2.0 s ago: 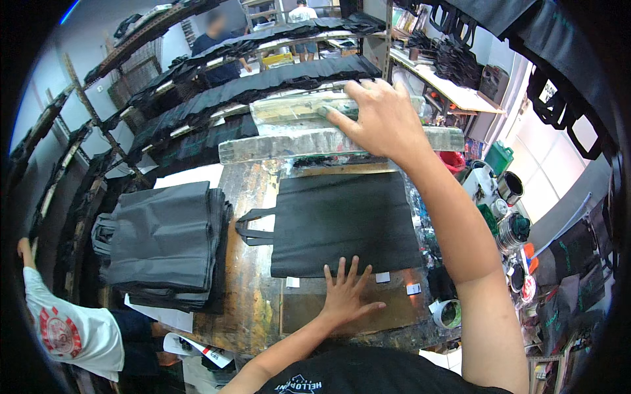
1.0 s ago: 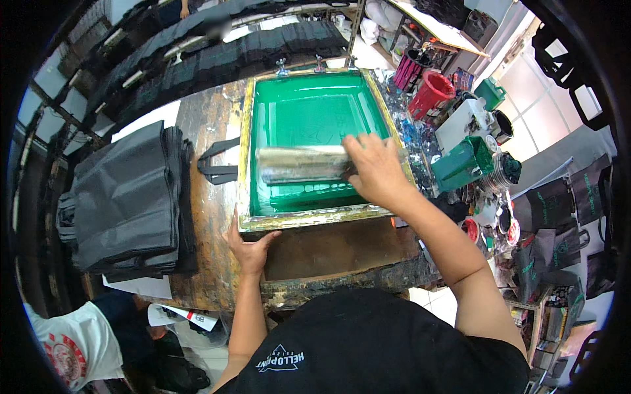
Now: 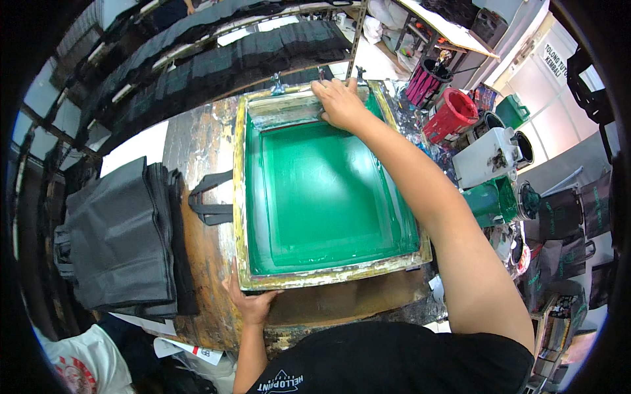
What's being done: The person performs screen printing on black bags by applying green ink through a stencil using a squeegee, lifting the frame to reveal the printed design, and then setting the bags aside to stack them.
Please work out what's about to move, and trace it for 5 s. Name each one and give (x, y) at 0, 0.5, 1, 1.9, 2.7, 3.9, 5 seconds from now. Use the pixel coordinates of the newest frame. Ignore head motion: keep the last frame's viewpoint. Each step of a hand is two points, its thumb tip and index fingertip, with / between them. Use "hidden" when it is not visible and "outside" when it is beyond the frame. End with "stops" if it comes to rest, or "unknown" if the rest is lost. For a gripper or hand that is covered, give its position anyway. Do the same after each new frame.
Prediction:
wooden screen printing frame with green ink: (327, 187) (324, 184) (328, 188) (328, 188) (328, 188) (326, 189) (319, 77)
wooden squeegee: (301, 106) (299, 101) (297, 106) (313, 142) (330, 253) (332, 265) (269, 20)
black tote bag: (212, 199) (212, 199) (212, 199) (212, 199) (212, 199) (212, 199) (322, 179)
left hand: (285, 291)/(236, 263) (282, 289)/(241, 263) (285, 142)/(253, 111) (293, 155)/(260, 151) (309, 266)/(277, 261) (268, 284)/(233, 266) (261, 245)/(231, 227)
right hand: (326, 112)/(315, 91) (325, 104)/(317, 83) (324, 106)/(313, 91) (350, 145)/(344, 132) (376, 252)/(369, 236) (363, 271)/(355, 255) outside/(365, 2)

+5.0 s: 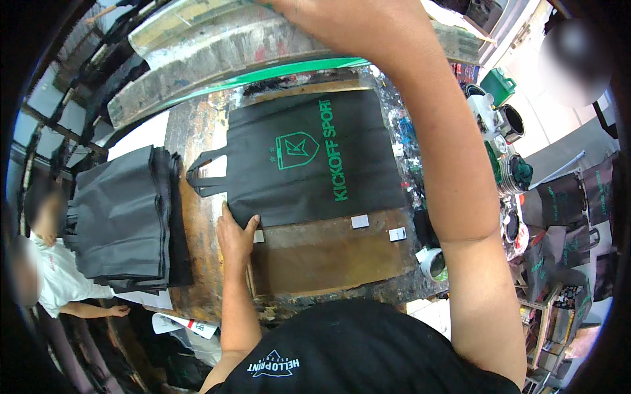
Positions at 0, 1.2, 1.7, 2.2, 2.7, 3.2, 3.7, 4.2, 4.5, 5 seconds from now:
wooden screen printing frame with green ink: (286, 57) (268, 62) (267, 65) (277, 60) (268, 65) (273, 67) (270, 63) (273, 63) (273, 56) (274, 56)
wooden squeegee: (222, 18) (237, 14) (250, 19) (251, 12) (231, 29) (239, 23) (237, 24) (233, 24) (227, 13) (232, 10)
black tote bag: (311, 158) (165, 309) (194, 298) (109, 306) (109, 306) (109, 306) (109, 306) hidden hidden hidden
black tote bag: (118, 212) (118, 212) (118, 212) (118, 212) (118, 212) (118, 217) (118, 219) (251, 224) (259, 226) (294, 155)
left hand: (251, 219)/(223, 203) (80, 302)/(71, 300) (104, 301)/(107, 301) (79, 374)/(71, 369) (156, 256)/(141, 244) (156, 258)/(144, 249) (154, 233)/(153, 233) (342, 217)/(328, 204) (286, 183)/(253, 168) (345, 151)/(324, 111)
right hand: outside (275, 7)/outside (309, 0)/outside (310, 1)/outside (282, 19)/outside (274, 12)/outside (268, 12)/outside (254, 7)/outside outside outside

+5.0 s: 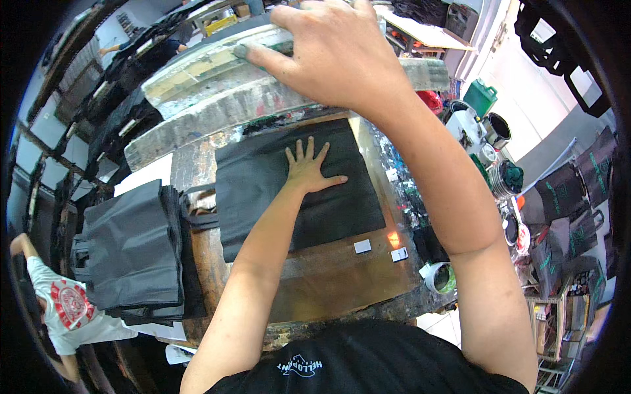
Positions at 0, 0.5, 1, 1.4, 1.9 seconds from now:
wooden screen printing frame with green ink: (271, 100) (274, 106) (276, 106) (258, 108) (270, 105)
black tote bag: (296, 189) (303, 193) (307, 194) stops
left hand: (344, 182)/(321, 145) (359, 252)/(334, 211) unknown

